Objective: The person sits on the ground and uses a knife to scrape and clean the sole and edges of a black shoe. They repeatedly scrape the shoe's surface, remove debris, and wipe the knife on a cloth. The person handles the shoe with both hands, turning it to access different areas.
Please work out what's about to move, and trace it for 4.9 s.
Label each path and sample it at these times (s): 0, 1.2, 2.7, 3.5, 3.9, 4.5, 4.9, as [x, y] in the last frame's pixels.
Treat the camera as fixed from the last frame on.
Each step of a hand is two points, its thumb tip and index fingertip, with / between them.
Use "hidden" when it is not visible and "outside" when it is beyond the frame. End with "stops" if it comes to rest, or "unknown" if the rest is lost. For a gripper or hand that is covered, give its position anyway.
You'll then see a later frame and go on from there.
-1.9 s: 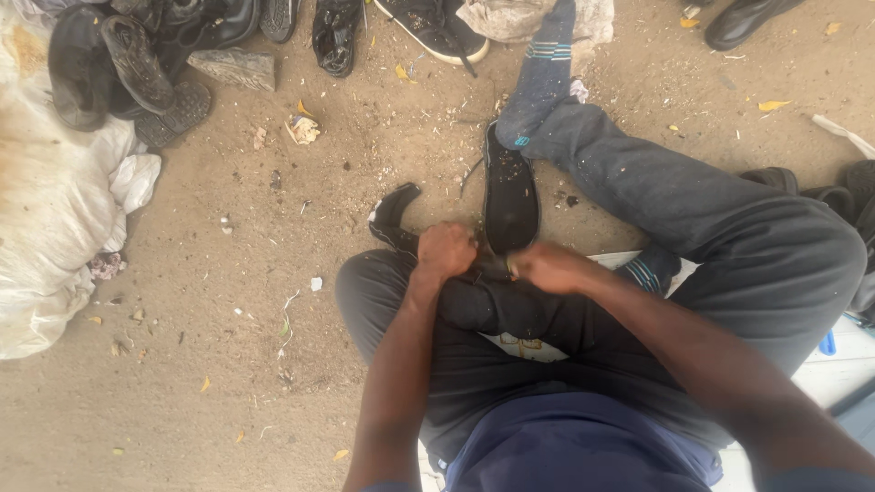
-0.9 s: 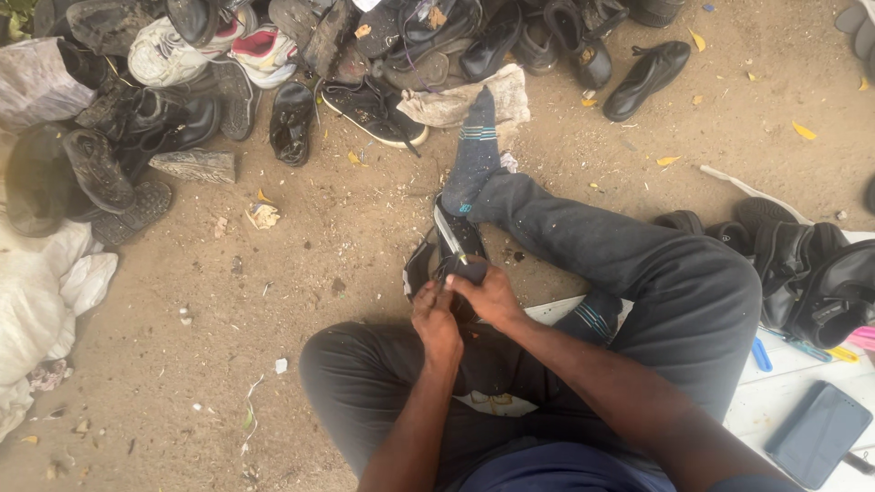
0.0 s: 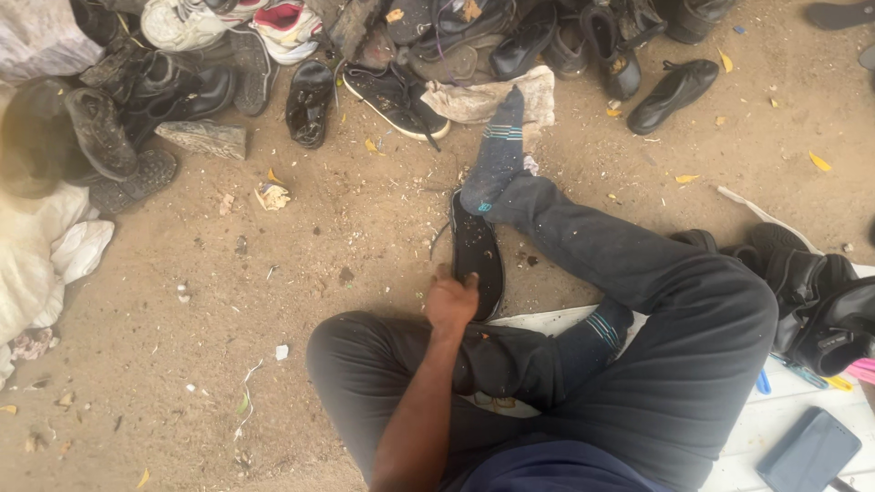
knife with yellow-tipped handle: hidden [525, 310] [534, 244] [522, 268] [521, 254] [507, 291] [512, 282]
black shoe sole: [477, 257] [481, 269] [362, 225] hidden hidden hidden hidden
small black leather shoe: [309, 102] [309, 102] [309, 102] [327, 100] [426, 238] [454, 245] [451, 235]
left hand: [471, 278]/[446, 270] [441, 298]/[444, 306] [273, 269]/[299, 263] [343, 141]/[314, 120] [431, 265]/[417, 248] [441, 259]/[441, 245] [448, 260]/[434, 229]
right hand: [568, 174]/[572, 174] [534, 333]/[536, 326] [539, 269]/[546, 264] [529, 283]/[537, 281] [528, 277]/[531, 259] [518, 318]/[524, 304] [520, 299]/[524, 293]

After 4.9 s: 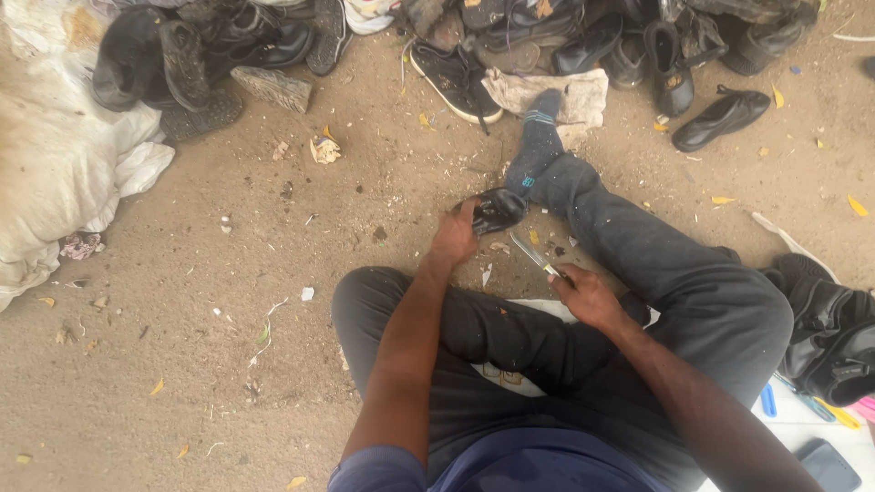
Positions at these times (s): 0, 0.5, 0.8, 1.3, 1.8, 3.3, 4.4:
knife with yellow-tipped handle: [543, 262] [521, 255] [503, 240] [505, 246] [501, 239] [499, 275] [547, 277]
left hand: [483, 237]/[474, 206] [484, 243]/[475, 214] [489, 242]/[479, 221] [480, 241]/[481, 225] [479, 234]/[477, 221] [490, 234]/[473, 219] [500, 237]/[489, 233]
right hand: [549, 279]/[552, 276] [526, 269]/[529, 253] [507, 251]/[508, 237] [509, 258]/[511, 243] [507, 254]/[511, 243] [495, 282]/[490, 287] [556, 291]/[545, 289]

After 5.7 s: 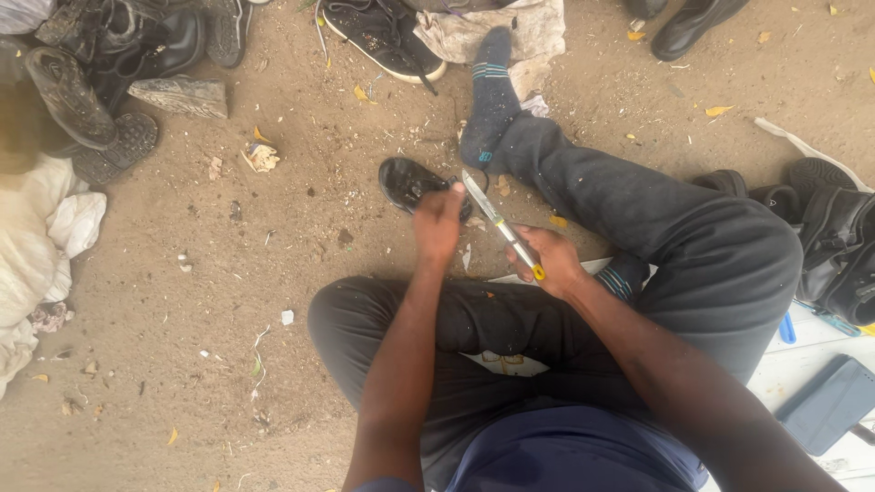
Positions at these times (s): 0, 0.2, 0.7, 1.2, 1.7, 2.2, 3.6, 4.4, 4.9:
knife with yellow-tipped handle: [500, 224] [482, 215] [476, 203] [433, 210] [471, 208] [504, 226] [511, 223] [499, 205] [494, 213]
small black leather shoe: [421, 190] [421, 193] [400, 200] [400, 200] [400, 200] [423, 185] [448, 167] [455, 160] [446, 162]
left hand: [459, 191]/[456, 204] [472, 195]/[472, 215] [470, 193]/[474, 211] [422, 197]/[428, 209] [462, 200]/[465, 207] [471, 208]/[443, 175] [479, 210]/[468, 198] [471, 194]/[462, 197] [471, 196]/[461, 202]
right hand: [524, 230]/[500, 231] [495, 241]/[492, 222] [496, 224]/[493, 220] [598, 148]/[585, 131] [510, 222]/[520, 196] [521, 243]/[515, 244] [521, 235]/[521, 232] [507, 219]/[503, 210] [503, 226]/[498, 228]

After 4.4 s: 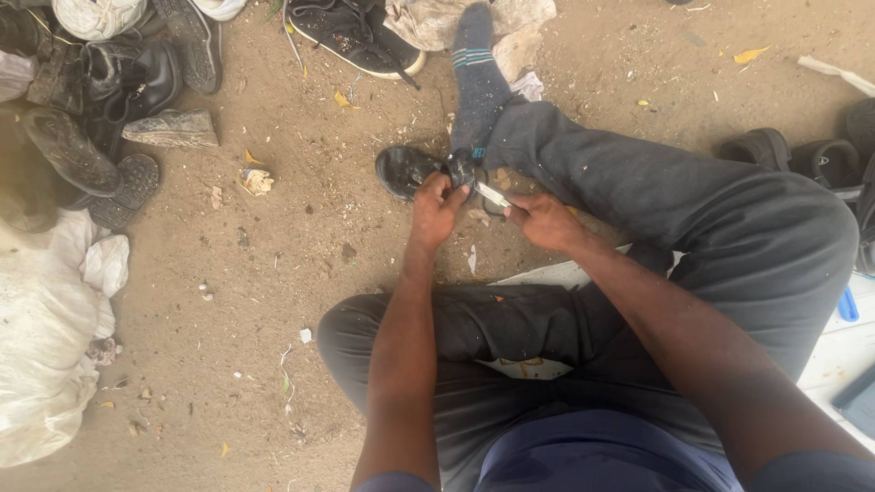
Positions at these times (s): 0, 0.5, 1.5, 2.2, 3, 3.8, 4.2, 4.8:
knife with yellow-tipped handle: [498, 198] [494, 207] [484, 223] [481, 223] [491, 232] [476, 216] [483, 212] [477, 202]
small black leather shoe: [427, 174] [419, 176] [410, 186] [410, 187] [411, 212] [426, 214] [425, 213] [432, 201]
left hand: [466, 191]/[457, 196] [467, 192]/[458, 200] [465, 189]/[456, 197] [463, 181]/[459, 191] [462, 204]/[454, 201] [436, 182]/[439, 185] [462, 192]/[452, 192] [453, 181]/[446, 184]
right hand: [507, 213]/[503, 201] [504, 221]/[501, 221] [491, 242]/[496, 233] [481, 235]/[483, 232] [500, 249]/[504, 238] [480, 231]/[486, 218] [486, 227]/[489, 213] [483, 217]/[483, 206]

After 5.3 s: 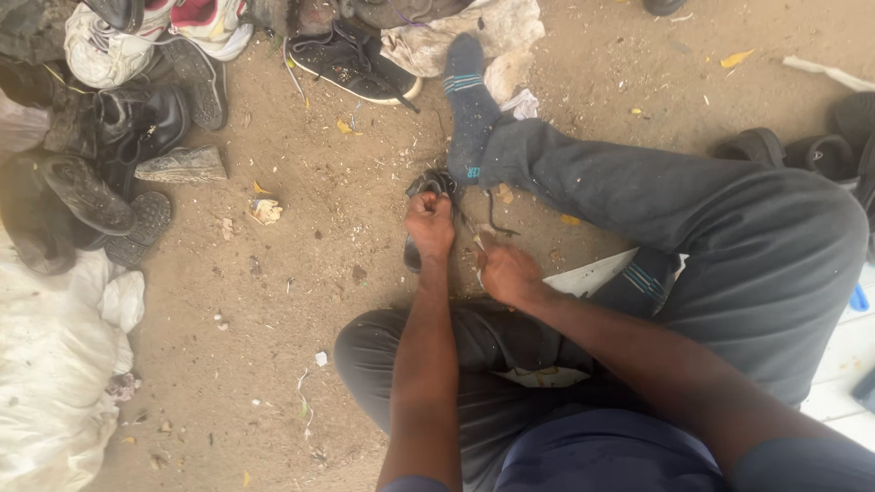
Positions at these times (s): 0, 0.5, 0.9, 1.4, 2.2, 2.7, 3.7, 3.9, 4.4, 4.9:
knife with yellow-tipped handle: [476, 239] [483, 264] [489, 264] [497, 272] [486, 231] [502, 272] [489, 290] [492, 295] [508, 302] [507, 307]
small black leather shoe: [431, 216] [433, 213] [438, 215] [441, 224] [452, 209] [455, 213] [456, 227] [458, 228] [468, 221] [466, 229]
left hand: [445, 196]/[441, 196] [441, 191]/[438, 195] [452, 194]/[446, 198] [473, 208]/[453, 208] [462, 200]/[449, 221] [457, 202]/[446, 219] [444, 202]/[439, 225] [449, 207]/[443, 228] [506, 245]/[462, 219] [503, 265]/[456, 221]
right hand: [481, 252]/[483, 235] [488, 275]/[495, 270] [493, 283]/[498, 274] [501, 285]/[505, 271] [486, 247]/[490, 229] [503, 286]/[502, 272] [486, 304]/[490, 307] [487, 310]/[489, 312] [504, 315]/[510, 311] [500, 316]/[505, 315]

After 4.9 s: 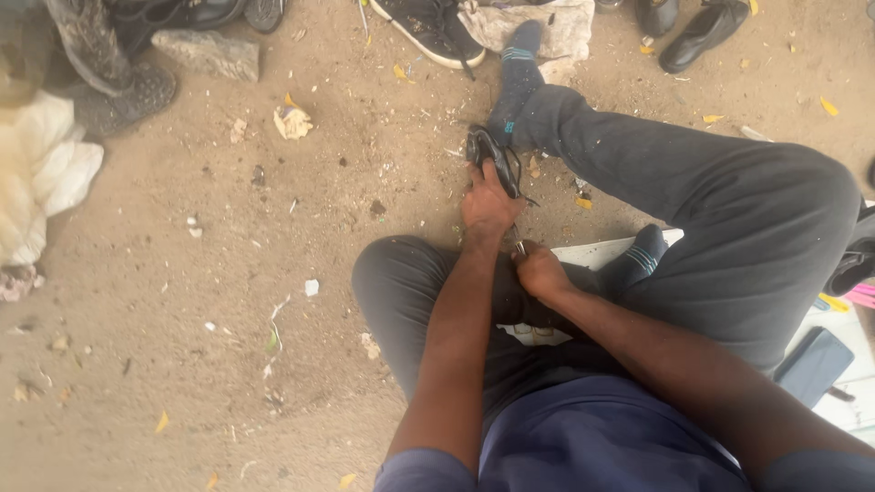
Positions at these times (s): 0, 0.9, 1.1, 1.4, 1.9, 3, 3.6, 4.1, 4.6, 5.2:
knife with yellow-tipped handle: [520, 245] [541, 220] [541, 241] [534, 234] [547, 239] [543, 217] [542, 228] [544, 217] [532, 211] [518, 204]
small black leather shoe: [494, 167] [499, 159] [503, 162] [505, 165] [502, 180] [507, 179] [499, 187] [504, 187] [496, 178] [503, 183]
left hand: [522, 203]/[485, 159] [531, 181]/[482, 161] [532, 180]/[485, 160] [534, 178]/[489, 162] [515, 183]/[507, 183] [485, 181]/[483, 172] [494, 186]/[474, 177] [494, 163]/[483, 168] [493, 157]/[476, 171] [488, 159]/[476, 172]
right hand: [514, 252]/[515, 255] [536, 233]/[534, 243] [535, 246]/[535, 247] [532, 248]/[537, 246] [546, 250]/[550, 241] [542, 241]/[553, 221] [545, 245]/[549, 233] [549, 236]/[549, 218] [515, 180]/[512, 160] [529, 208]/[524, 187]

